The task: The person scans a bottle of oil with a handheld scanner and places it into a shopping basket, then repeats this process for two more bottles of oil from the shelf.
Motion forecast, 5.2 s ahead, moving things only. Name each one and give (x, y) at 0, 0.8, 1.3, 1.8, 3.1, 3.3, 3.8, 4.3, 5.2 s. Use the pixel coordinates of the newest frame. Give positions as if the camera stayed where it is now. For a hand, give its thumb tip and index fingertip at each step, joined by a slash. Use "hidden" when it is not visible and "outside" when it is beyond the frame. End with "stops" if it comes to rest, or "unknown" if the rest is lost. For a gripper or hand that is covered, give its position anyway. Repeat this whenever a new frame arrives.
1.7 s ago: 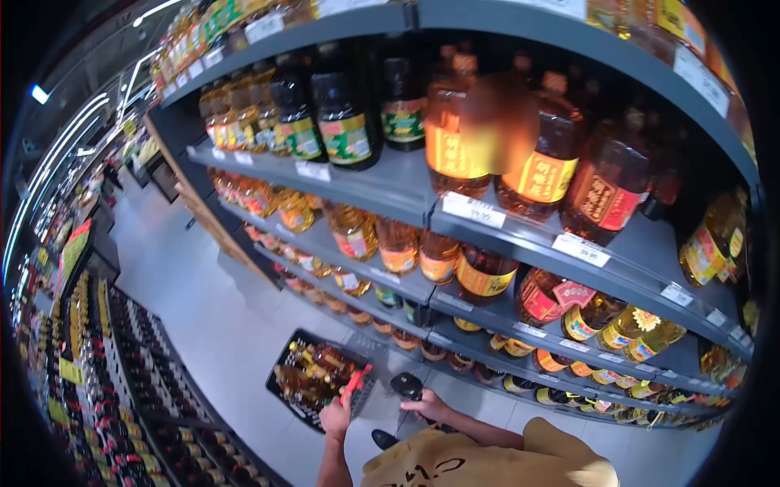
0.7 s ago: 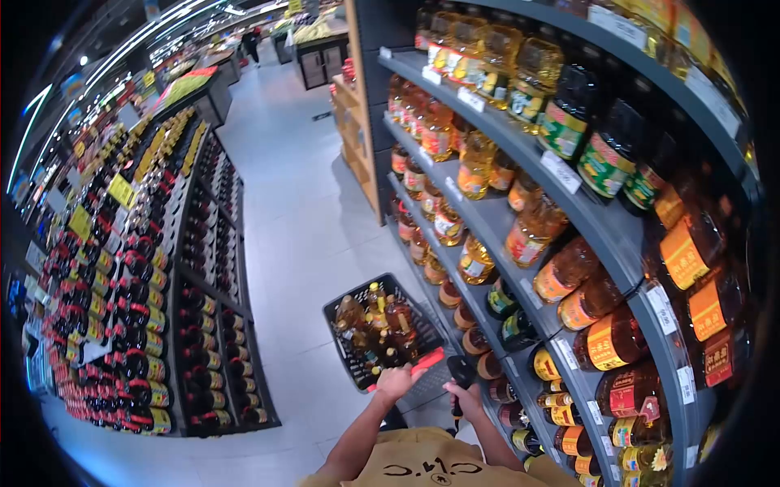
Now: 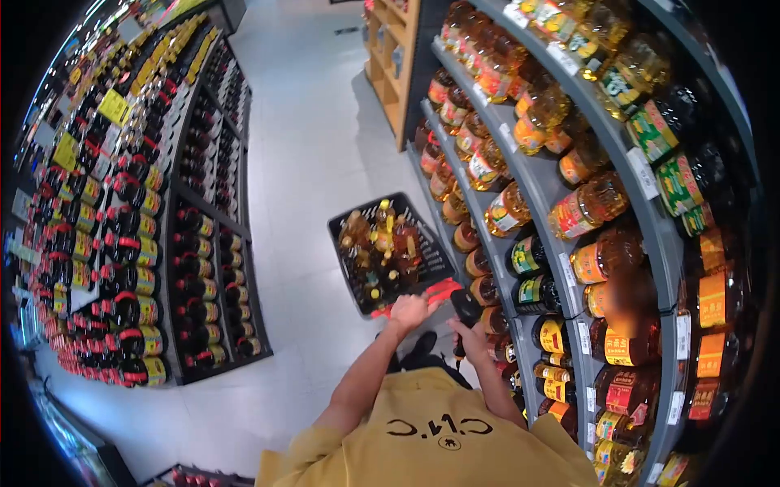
black shopping basket with red handle: (389, 253) (380, 209) (378, 196) (390, 202) (400, 195) (395, 193) (392, 196) (410, 205) (429, 224)
black handheld barcode scanner: (466, 307) (464, 253) (448, 228) (469, 251) (505, 270) (499, 267) (501, 260) (504, 268) (514, 286)
left hand: (441, 303)/(422, 300) (414, 258)/(395, 261) (408, 250)/(390, 251) (406, 249)/(388, 252) (435, 246)/(439, 230) (433, 248)/(436, 234) (431, 251)/(433, 239) (430, 252)/(435, 230) (430, 252)/(423, 232)
right hand: (451, 321)/(454, 319) (452, 270)/(456, 268) (432, 240)/(435, 245) (451, 258)/(454, 261) (488, 276)/(488, 279) (483, 272)/(485, 276) (485, 263)/(488, 264) (489, 274)/(494, 269) (501, 294)/(510, 285)

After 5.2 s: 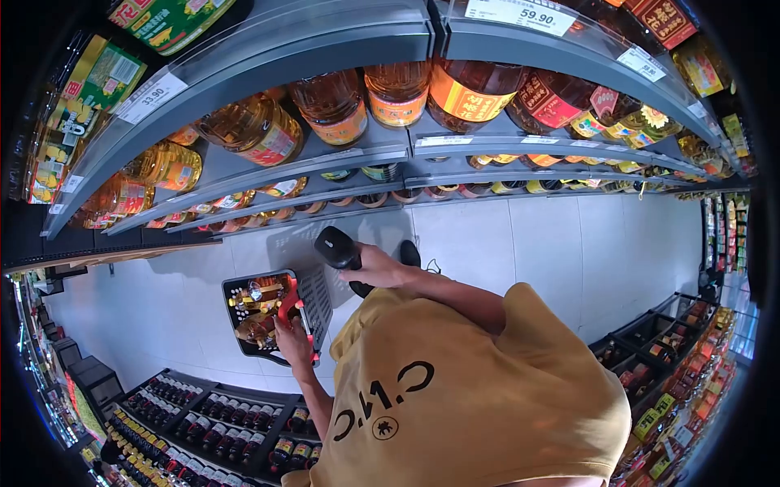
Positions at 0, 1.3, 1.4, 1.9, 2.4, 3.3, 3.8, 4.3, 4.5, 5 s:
black shopping basket with red handle: (268, 314) (259, 329) (256, 331) (243, 343) (229, 357) (202, 335) (188, 321) (179, 320) (177, 323) (184, 318)
black handheld barcode scanner: (339, 250) (371, 250) (366, 256) (323, 278) (280, 305) (240, 304) (210, 280) (200, 274) (194, 274) (193, 274)
left hand: (295, 318)/(277, 317) (300, 316)/(274, 319) (299, 317)/(274, 319) (287, 328)/(291, 342) (281, 329)/(283, 343) (240, 331)/(242, 344) (215, 331)/(218, 343) (207, 331)/(209, 341) (209, 331)/(212, 344) (217, 325)/(219, 324)
right hand: (343, 278)/(337, 252) (373, 280)/(375, 271) (368, 285)/(371, 276) (329, 304)/(334, 296) (290, 325)/(295, 320) (246, 325)/(250, 313) (216, 299)/(219, 289) (202, 293)/(207, 286) (196, 294)/(200, 285) (193, 296)/(196, 277)

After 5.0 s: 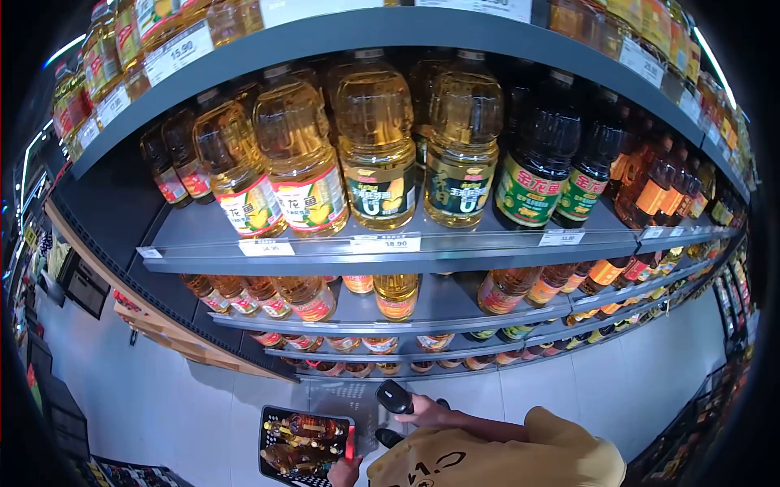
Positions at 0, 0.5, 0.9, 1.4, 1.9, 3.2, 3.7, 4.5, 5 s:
black handheld barcode scanner: (395, 398) (421, 381) (425, 381) (415, 383) (416, 382) (434, 348) (441, 282) stops
left hand: (357, 459)/(348, 458) (368, 437)/(349, 443) (383, 424)/(369, 426) (378, 423)/(366, 422) (388, 417)/(377, 417) (398, 375)/(391, 373) (413, 275)/(372, 268) (419, 276)/(399, 260) (417, 277)/(399, 255)
right hand: (395, 419)/(392, 403) (419, 402)/(417, 385) (423, 404)/(421, 389) (417, 403)/(413, 388) (418, 401)/(415, 385) (426, 370)/(430, 356) (428, 295)/(433, 288) (422, 284)/(425, 278) (423, 294)/(426, 286)

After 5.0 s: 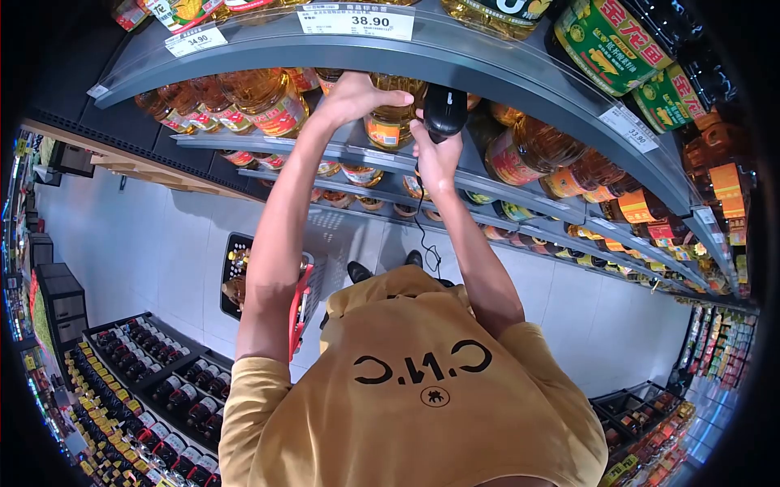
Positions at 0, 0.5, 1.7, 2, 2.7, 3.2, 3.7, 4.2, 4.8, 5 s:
black handheld barcode scanner: (445, 111) (452, 112) (459, 131) (452, 135) (459, 147) (457, 152) (448, 132) (441, 118) (456, 118) (461, 117)
yellow oil bottle with tan cap and handle: (391, 112) (396, 113) (398, 113) (396, 112) (395, 113) (397, 113) (395, 113) (393, 119) (402, 118) (407, 119)
left hand: (410, 95)/(393, 64) (416, 91)/(402, 70) (410, 100)/(392, 57) (393, 98)/(390, 69) (382, 94)/(387, 70) (373, 94)/(376, 84) (370, 93)/(363, 77) (388, 98)/(394, 100) (396, 94)/(403, 93) (398, 86)/(406, 83)
right hand: (415, 122)/(422, 113) (422, 123)/(426, 116) (429, 147)/(436, 136) (425, 149)/(429, 140) (429, 161)/(438, 150) (430, 167)/(435, 158) (416, 147)/(422, 141) (408, 124)/(415, 117) (422, 117)/(434, 109) (426, 115)/(438, 106)

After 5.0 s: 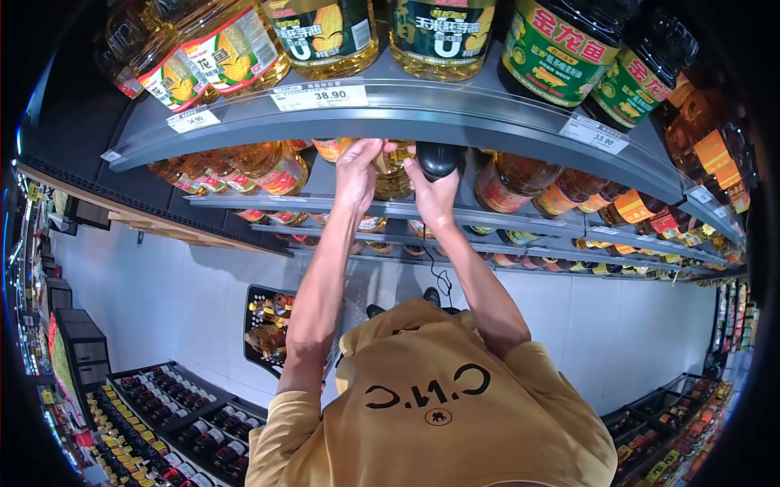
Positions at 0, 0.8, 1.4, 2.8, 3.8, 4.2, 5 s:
black handheld barcode scanner: (439, 158) (449, 158) (451, 188) (426, 334) (430, 362) stops
yellow oil bottle with tan cap and handle: (391, 168) (414, 181) (391, 215) (378, 365) (327, 372) (326, 379) (325, 379)
left hand: (376, 140)/(384, 136) (379, 128)/(386, 127) (363, 205)/(375, 200) (359, 366)/(370, 359) (287, 394)/(297, 385) (286, 400)/(300, 393) (288, 400)/(299, 392)
right hand: (406, 162)/(416, 152) (427, 160)/(432, 151) (433, 216)/(429, 209) (423, 360)/(417, 347) (441, 390)/(431, 373) (436, 389)/(423, 381) (435, 391)/(426, 384)

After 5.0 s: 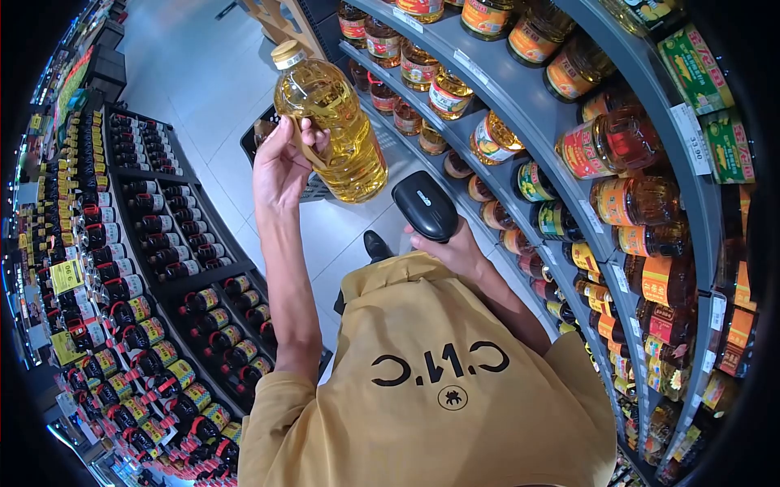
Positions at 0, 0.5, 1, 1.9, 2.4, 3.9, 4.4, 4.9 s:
black handheld barcode scanner: (425, 206) (433, 208) (437, 215) (314, 247) (239, 245) (239, 156) (250, 154) (266, 142)
yellow oil bottle with tan cap and handle: (331, 127) (340, 130) (347, 136) (259, 257) (207, 255) (227, 150) (230, 141) (254, 129)
left hand: (278, 119)/(296, 119) (290, 123)/(306, 119) (296, 130)/(312, 127) (254, 261)/(262, 259) (206, 260)/(212, 258) (222, 157)/(228, 157) (223, 146)/(230, 146) (248, 130)/(254, 132)
right hand: (413, 238)/(410, 226) (422, 241)/(418, 227) (429, 248)/(424, 232) (312, 278)/(314, 257) (236, 270)/(243, 251) (225, 161)/(229, 165) (236, 156)/(237, 161) (254, 142)/(257, 147)

